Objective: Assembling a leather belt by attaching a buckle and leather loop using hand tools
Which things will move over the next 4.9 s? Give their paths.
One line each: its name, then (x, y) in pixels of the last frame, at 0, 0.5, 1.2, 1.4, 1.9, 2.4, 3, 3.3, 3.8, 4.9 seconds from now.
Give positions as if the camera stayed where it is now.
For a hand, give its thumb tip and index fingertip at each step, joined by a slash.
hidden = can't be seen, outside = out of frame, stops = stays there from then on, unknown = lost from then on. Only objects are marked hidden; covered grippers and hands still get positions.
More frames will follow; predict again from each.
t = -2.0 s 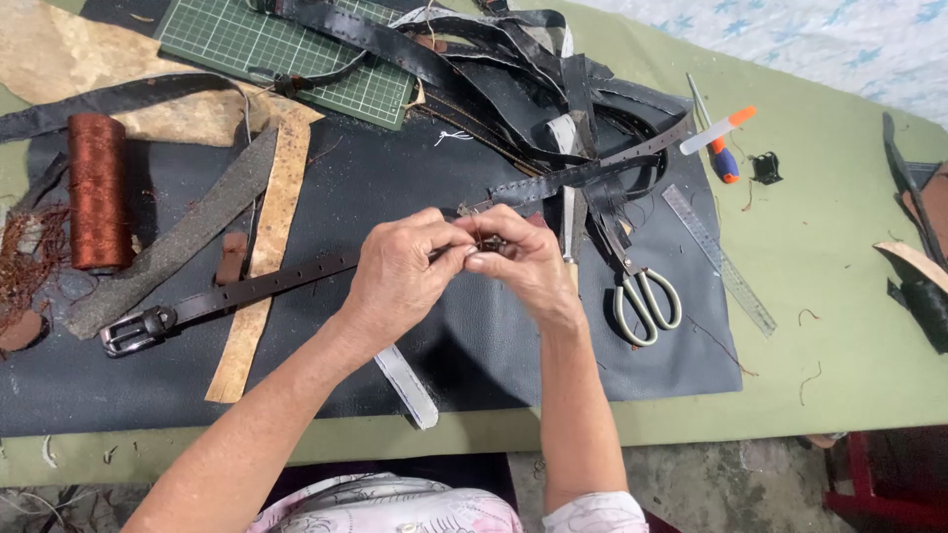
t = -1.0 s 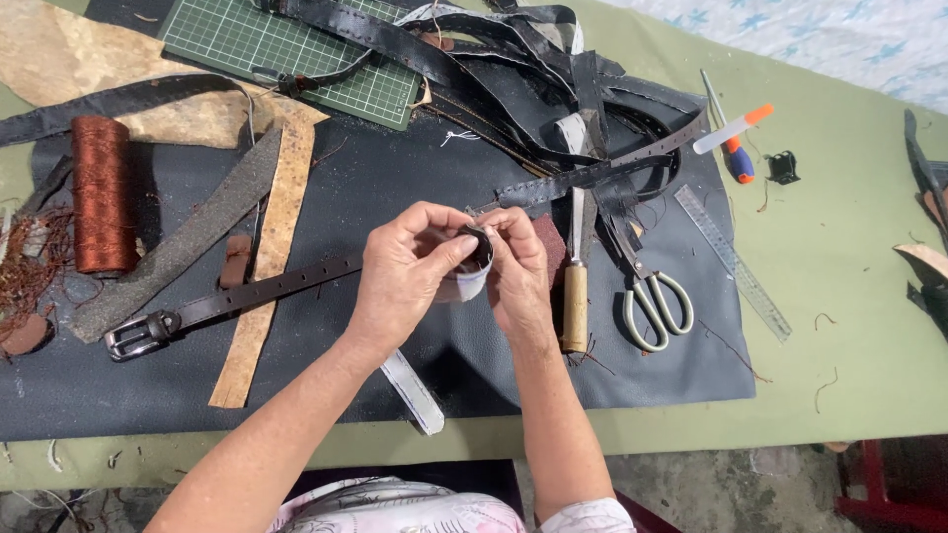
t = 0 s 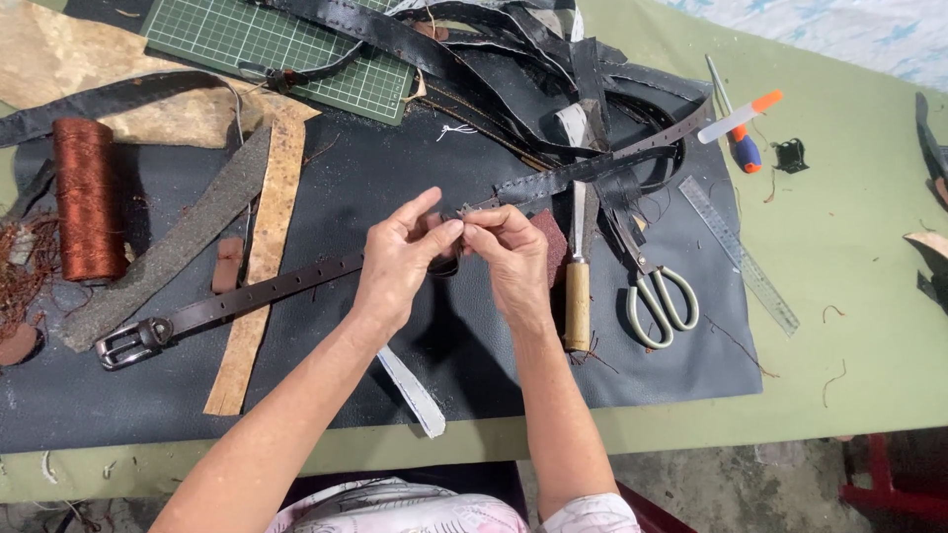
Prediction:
black leather strap with white backing: (443, 264) (452, 263) (438, 267) (433, 263) (438, 261) (435, 261) (411, 257) (410, 246) (414, 236) (433, 237)
small awl with wooden handle: hidden (520, 258) (520, 258) (520, 258) (520, 258) (520, 258) (520, 258) (511, 245) (481, 246) (459, 242)
left hand: (458, 226)/(440, 195) (462, 218)/(460, 227) (442, 239)/(440, 232) (436, 230)/(432, 224) (439, 223)/(440, 224) (434, 227)/(433, 235) (408, 214)/(403, 213) (404, 207)/(398, 206) (399, 205)/(396, 202) (422, 220)/(421, 216)
right hand: (463, 229)/(467, 218) (471, 216)/(478, 228) (443, 217)/(459, 245) (471, 209)/(459, 224) (445, 226)/(449, 212) (444, 222)/(447, 224) (415, 232)/(412, 217) (487, 238)/(499, 209) (473, 235)/(464, 224) (456, 242)/(445, 232)

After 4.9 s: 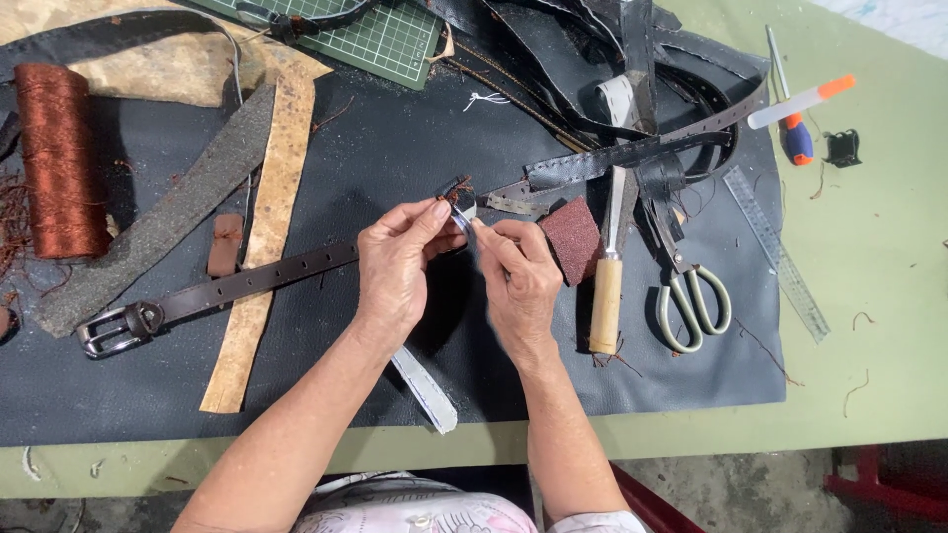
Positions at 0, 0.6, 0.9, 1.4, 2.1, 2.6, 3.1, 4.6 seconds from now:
black leather strap with white backing: (458, 227) (460, 228) (456, 227) (458, 229) (454, 219) (451, 219) (460, 250) (469, 261)
small awl with wooden handle: (501, 249) (501, 246) (498, 242) (510, 243) (519, 245) (516, 243) (540, 256) (578, 276)
left hand: (446, 207)/(444, 202) (448, 209)/(448, 203) (443, 210)/(441, 204) (445, 213)/(444, 207) (444, 208)/(441, 206) (433, 198)/(433, 199) (474, 229)/(469, 229) (478, 236)/(476, 232)
right hand: (485, 236)/(474, 225) (481, 236)/(475, 222) (479, 237)/(469, 220) (483, 231)/(474, 217) (495, 231)/(480, 223) (481, 236)/(473, 220) (494, 237)/(504, 202) (522, 218)/(543, 193)

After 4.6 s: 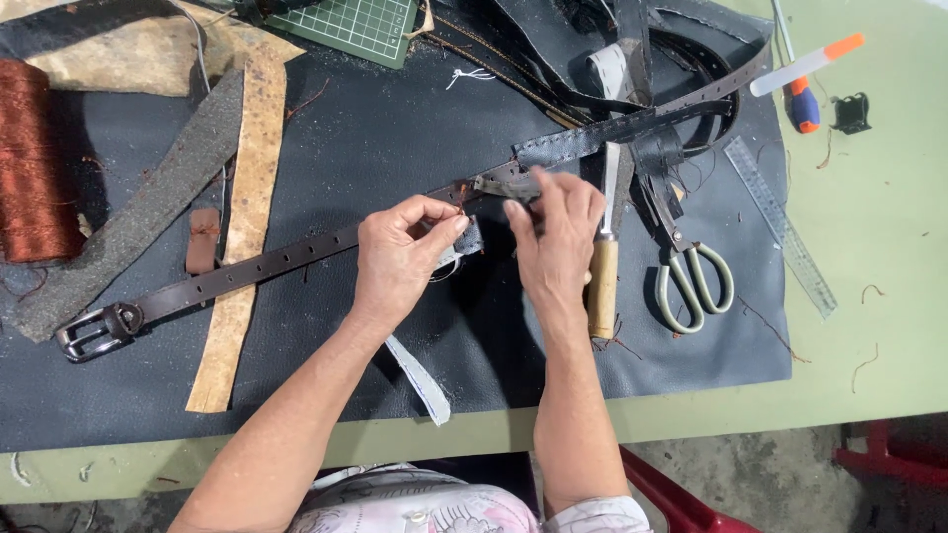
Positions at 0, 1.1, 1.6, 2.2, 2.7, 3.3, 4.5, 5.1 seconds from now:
black leather strap with white backing: (456, 247) (451, 253) (450, 251) (448, 250) (453, 258) (451, 260) (450, 269) (441, 251)
left hand: (464, 221)/(462, 217) (444, 209)/(450, 210) (438, 209)/(444, 208) (433, 198)/(437, 200) (466, 217)/(469, 220) (460, 213)/(463, 226) (470, 256)/(470, 250) (457, 229)/(457, 229)
right hand: (511, 201)/(531, 173) (479, 216)/(473, 224) (475, 217)/(474, 222) (469, 213)/(470, 219) (482, 211)/(482, 218) (488, 209)/(486, 215) (465, 239)/(473, 208) (494, 211)/(489, 187)

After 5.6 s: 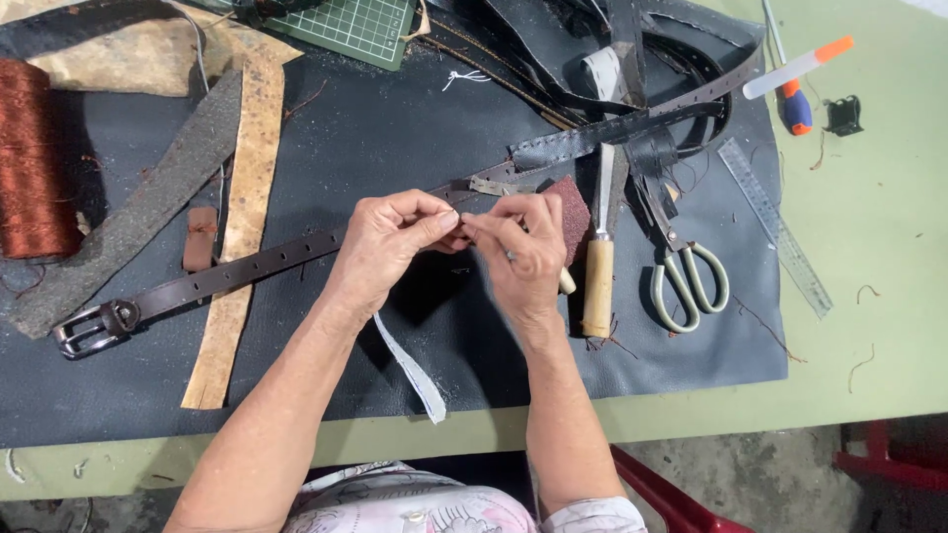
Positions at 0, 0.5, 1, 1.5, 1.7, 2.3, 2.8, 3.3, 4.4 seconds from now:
black leather strap with white backing: (441, 244) (439, 248) (429, 216) (424, 214) (425, 212) (426, 213) (423, 204) (422, 202) (437, 192)
left hand: (456, 216)/(458, 220) (461, 230)/(470, 238) (462, 227)/(469, 237) (469, 239)/(466, 252) (468, 241)/(469, 244) (466, 251)/(475, 252) (457, 225)/(464, 225) (457, 223)/(460, 225) (446, 232)/(454, 233)
right hand: (466, 220)/(463, 217) (482, 210)/(489, 221) (482, 213)/(486, 225) (471, 231)/(469, 230) (480, 218)/(478, 223) (467, 222)/(476, 236) (526, 199)/(510, 194) (471, 227)/(472, 226) (465, 223)/(467, 230)

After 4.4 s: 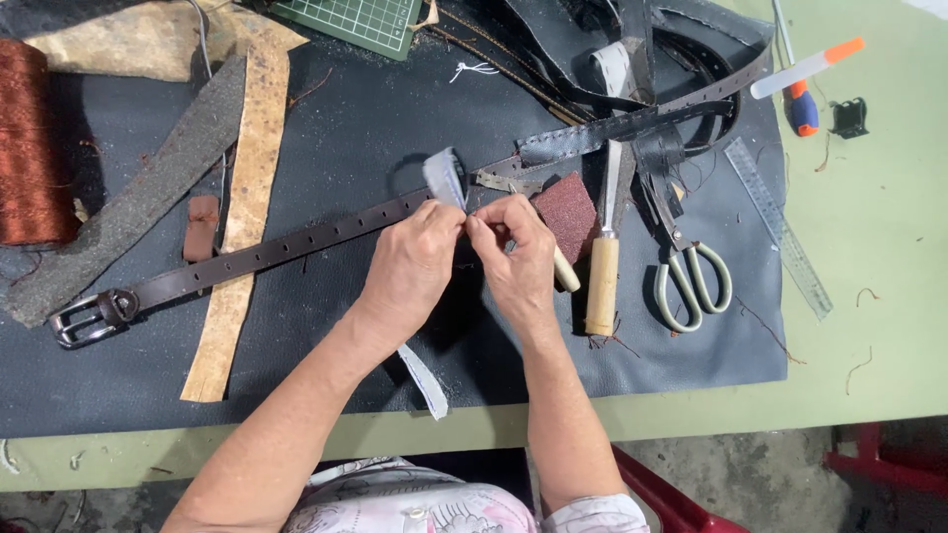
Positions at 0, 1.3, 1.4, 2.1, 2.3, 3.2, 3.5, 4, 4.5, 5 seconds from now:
black leather strap with white backing: (444, 185) (443, 193) (440, 191) (443, 193) (442, 191) (471, 256) (468, 261) (477, 266) stops
left hand: (452, 226)/(461, 228) (464, 211)/(470, 213) (460, 206)/(466, 204) (471, 213)/(476, 213) (469, 222)/(472, 214) (468, 213)/(479, 214) (472, 217)/(480, 219) (469, 215)/(477, 220) (475, 215)/(477, 216) (461, 204)/(460, 212)
right hand: (472, 218)/(475, 225) (467, 223)/(468, 220) (465, 222)/(467, 221) (477, 215)/(478, 212) (473, 218)/(472, 212) (474, 218)/(476, 210) (481, 222)/(482, 218) (520, 206)/(515, 207) (518, 204)/(519, 210) (507, 212)/(506, 218)

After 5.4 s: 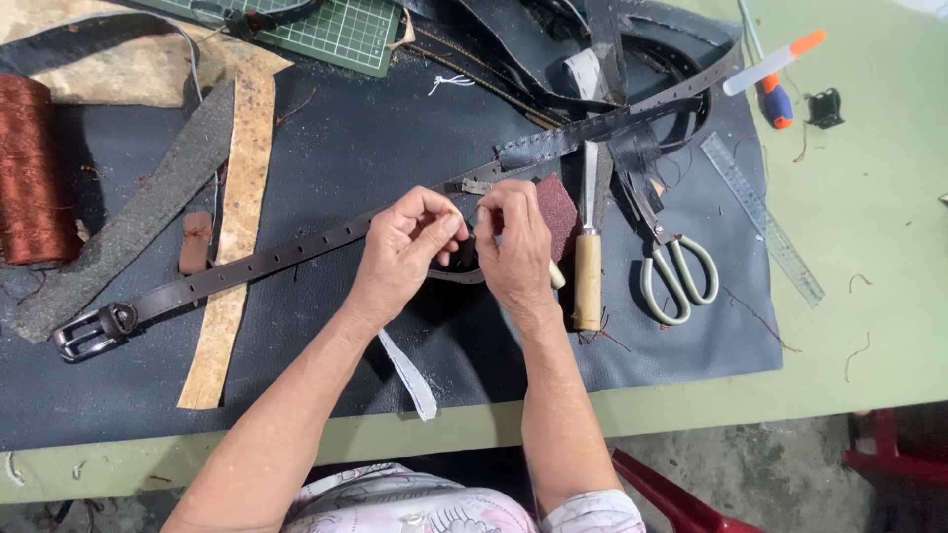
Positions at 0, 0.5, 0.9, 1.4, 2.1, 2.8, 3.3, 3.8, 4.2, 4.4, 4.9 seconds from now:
black leather strap with white backing: (459, 266) (469, 259) (460, 235) (464, 246) (427, 290) (383, 317) (394, 311) (385, 313) stops
grey metal cutter blade: (481, 187) (481, 187) (481, 187) (481, 187) (481, 187) (481, 187) (481, 187) (481, 187) (471, 188) (466, 189) (453, 196)
left hand: (460, 217)/(460, 222) (484, 235)/(476, 228) (466, 190)/(473, 185) (492, 201)/(501, 189) (448, 219)/(456, 208) (453, 222)/(459, 215) (445, 215)/(443, 198) (443, 217)/(443, 186) (457, 223)/(456, 205) (455, 220)/(452, 204) (441, 220)/(448, 194)
right hand: (487, 205)/(486, 207) (510, 204)/(506, 204) (543, 189)/(526, 173) (516, 197)/(513, 193) (461, 212)/(462, 183) (454, 203)/(454, 193) (546, 210)/(554, 185) (675, 285)/(698, 246) (489, 212)/(458, 180) (461, 201)/(459, 195) (441, 208)/(460, 196)

